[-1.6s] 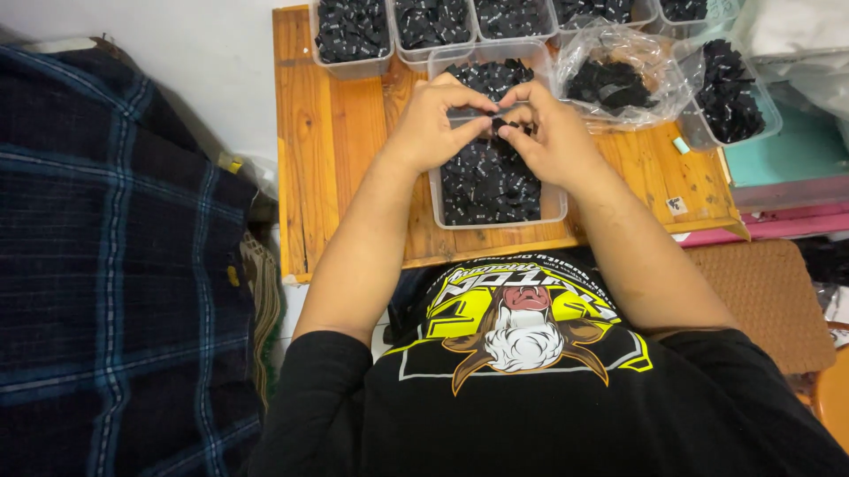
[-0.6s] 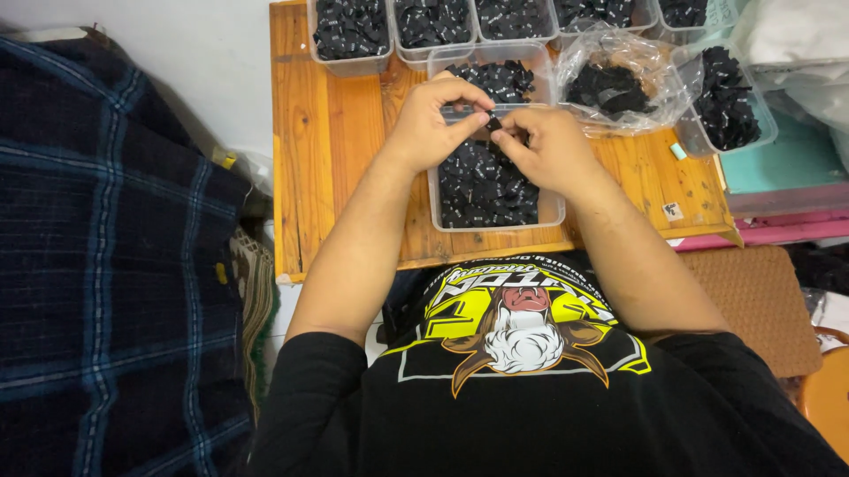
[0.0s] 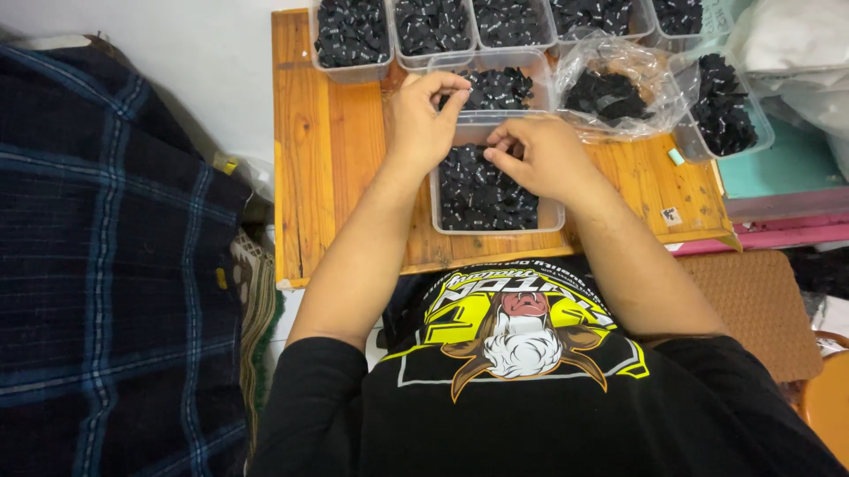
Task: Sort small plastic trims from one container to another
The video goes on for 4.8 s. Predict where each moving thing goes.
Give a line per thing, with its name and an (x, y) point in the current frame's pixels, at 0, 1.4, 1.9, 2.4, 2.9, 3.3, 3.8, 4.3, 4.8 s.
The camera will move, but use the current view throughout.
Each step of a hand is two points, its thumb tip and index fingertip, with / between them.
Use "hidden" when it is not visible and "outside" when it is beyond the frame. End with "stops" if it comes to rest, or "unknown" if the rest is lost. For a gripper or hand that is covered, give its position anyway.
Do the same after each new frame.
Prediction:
small black plastic trim: hidden hidden hidden hidden (491, 134) (493, 131) (495, 129) (472, 93) hidden
left hand: (464, 93)/(471, 87) (456, 102)/(472, 74) (459, 103)/(472, 74) (465, 105)/(477, 79) (487, 139)/(492, 122) (491, 132)/(489, 126) (491, 130)/(491, 125) (473, 97)/(476, 97) (486, 111)/(495, 85)
right hand: (485, 154)/(491, 146) (489, 158)/(490, 150) (489, 161)/(489, 151) (489, 195)/(484, 152) (494, 146)/(498, 142) (499, 138)/(498, 136) (503, 133)/(500, 129) (494, 146)/(496, 147) (501, 140)/(496, 133)

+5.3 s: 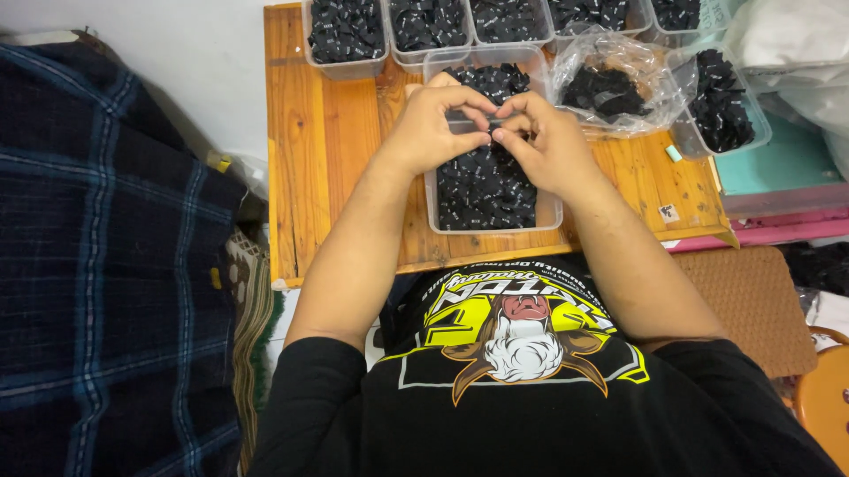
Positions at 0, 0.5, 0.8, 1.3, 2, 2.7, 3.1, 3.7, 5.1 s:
small black plastic trim: (492, 129) (479, 104) (474, 96) hidden hidden hidden hidden hidden hidden
small black plastic trim: hidden hidden hidden hidden (490, 140) (491, 135) (488, 121) (484, 98) hidden
left hand: (494, 138)/(497, 113) (481, 109)/(477, 105) (476, 101)/(475, 96) (476, 120)/(486, 112) (492, 147)/(484, 144) (498, 144)/(486, 143) (492, 123)/(483, 127) (485, 104)/(485, 94) (471, 125)/(484, 125)
right hand: (497, 135)/(501, 119) (491, 139)/(503, 124) (488, 148)/(498, 142) (494, 185)/(487, 167) (494, 142)/(500, 131) (501, 136)/(494, 117) (498, 134)/(491, 109) (512, 128)/(494, 102) (488, 147)/(493, 142)

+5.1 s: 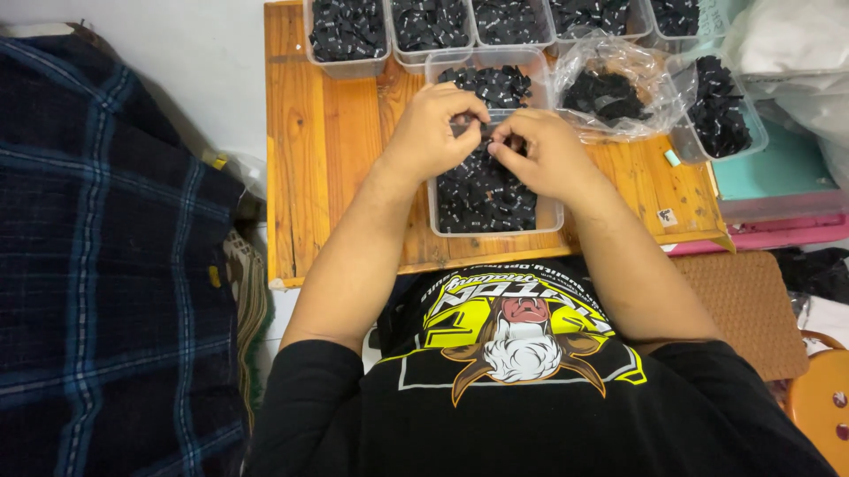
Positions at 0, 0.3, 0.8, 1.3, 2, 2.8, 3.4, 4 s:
small black plastic trim: (487, 139) (490, 135) (495, 129) (489, 113) (494, 122) (489, 112) hidden hidden
left hand: (474, 125)/(487, 125) (483, 126)/(498, 126) (490, 130)/(501, 128) (483, 114)/(493, 101) (486, 121)/(495, 109) (487, 112)/(485, 111) (469, 92)/(475, 69) (484, 129)/(491, 124)
right hand: (490, 148)/(495, 143) (495, 141)/(497, 140) (498, 136)/(502, 138) (490, 150)/(501, 151) (494, 135)/(500, 136) (495, 135)/(499, 138) (491, 195)/(492, 162) (495, 139)/(496, 133)

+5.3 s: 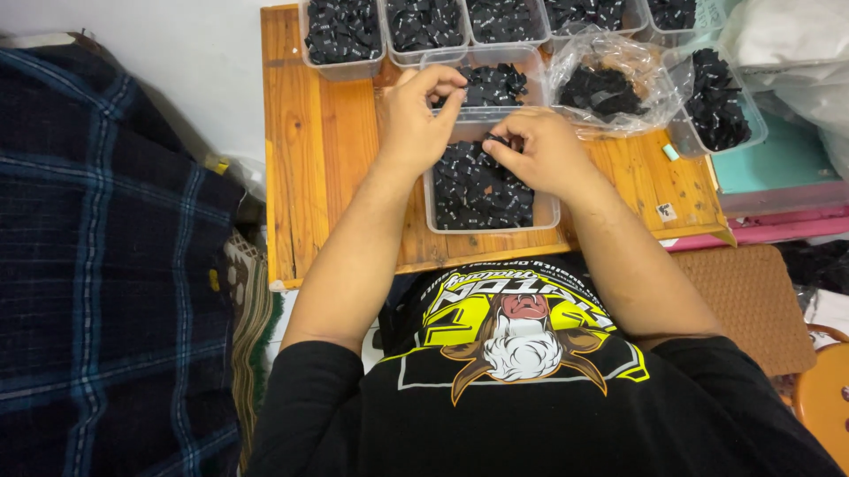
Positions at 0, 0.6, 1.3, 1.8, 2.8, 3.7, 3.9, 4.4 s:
small black plastic trim: (494, 138) (493, 133) (490, 130) (509, 116) (492, 125) (484, 113) (480, 109) hidden
left hand: (462, 92)/(467, 84) (464, 96)/(471, 92) (490, 137)/(484, 133) (484, 129)/(477, 126) (492, 133)/(484, 122) (479, 113)/(482, 109) (477, 111)/(480, 111) (477, 117)/(483, 117)
right hand: (485, 145)/(495, 145) (487, 140)/(488, 136) (496, 128)/(492, 121) (503, 121)/(502, 120) (495, 132)/(491, 124) (481, 160)/(491, 136) (486, 190)/(485, 153) (487, 144)/(490, 136)

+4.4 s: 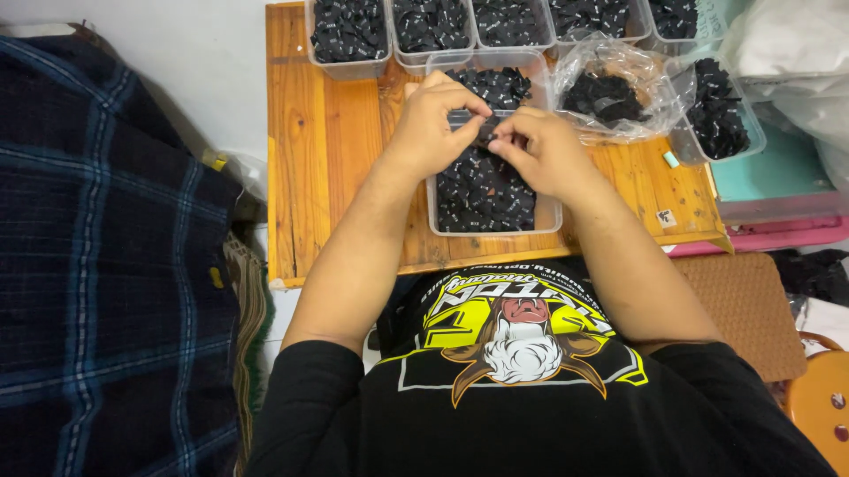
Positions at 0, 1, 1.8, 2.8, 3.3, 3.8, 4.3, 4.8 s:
small black plastic trim: hidden hidden hidden (489, 133) (482, 111) hidden hidden hidden
small black plastic trim: hidden hidden hidden hidden hidden (483, 161) (489, 133) (471, 96)
left hand: (482, 119)/(489, 119) (487, 124)/(491, 111) (486, 127)/(492, 107) (482, 126)/(489, 123) (481, 109)/(477, 114) (471, 109)/(480, 112) (484, 133)/(487, 131) (463, 95)/(474, 94)
right hand: (491, 146)/(495, 138) (493, 148)/(497, 145) (500, 132)/(506, 129) (495, 139)/(497, 137) (486, 179)/(483, 153) (489, 167)/(483, 161) (497, 143)/(490, 138) (489, 179)/(479, 169)

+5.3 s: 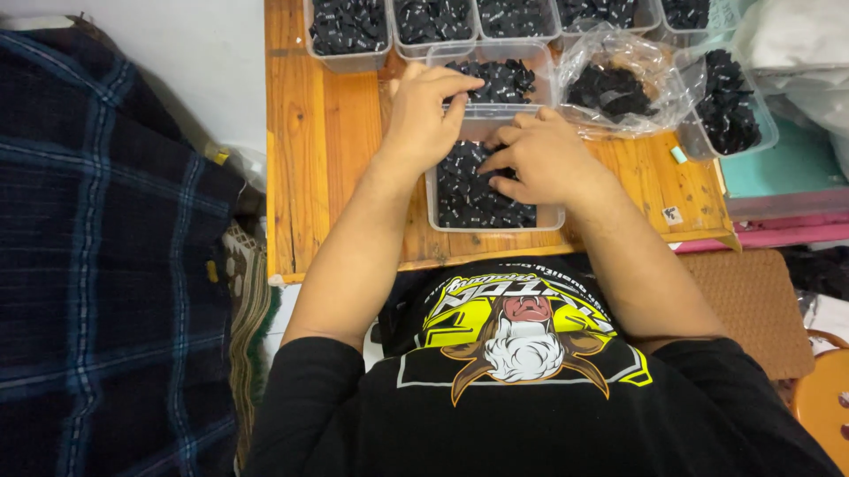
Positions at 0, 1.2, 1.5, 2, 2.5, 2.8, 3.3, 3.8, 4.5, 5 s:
small black plastic trim: hidden (495, 126) (490, 136) (487, 137) (499, 126) (499, 123) (494, 121) (470, 83) hidden hidden
small black plastic trim: hidden hidden hidden hidden hidden hidden hidden hidden (496, 164) (496, 130)
left hand: (464, 92)/(483, 85) (480, 131)/(497, 117) (488, 133)/(496, 129) (492, 138)/(492, 132) (496, 127)/(505, 94) (501, 133)/(504, 111) (495, 128)/(500, 112) (472, 87)/(471, 85) (483, 103)/(487, 100) (494, 132)/(491, 124)
right hand: (493, 185)/(484, 172) (505, 140)/(502, 138) (507, 145)/(497, 140) (491, 146)/(488, 130) (505, 133)/(506, 97) (505, 128)/(504, 124) (500, 132)/(501, 129) (494, 142)/(495, 122) (502, 173)/(505, 164) (495, 141)/(495, 128)

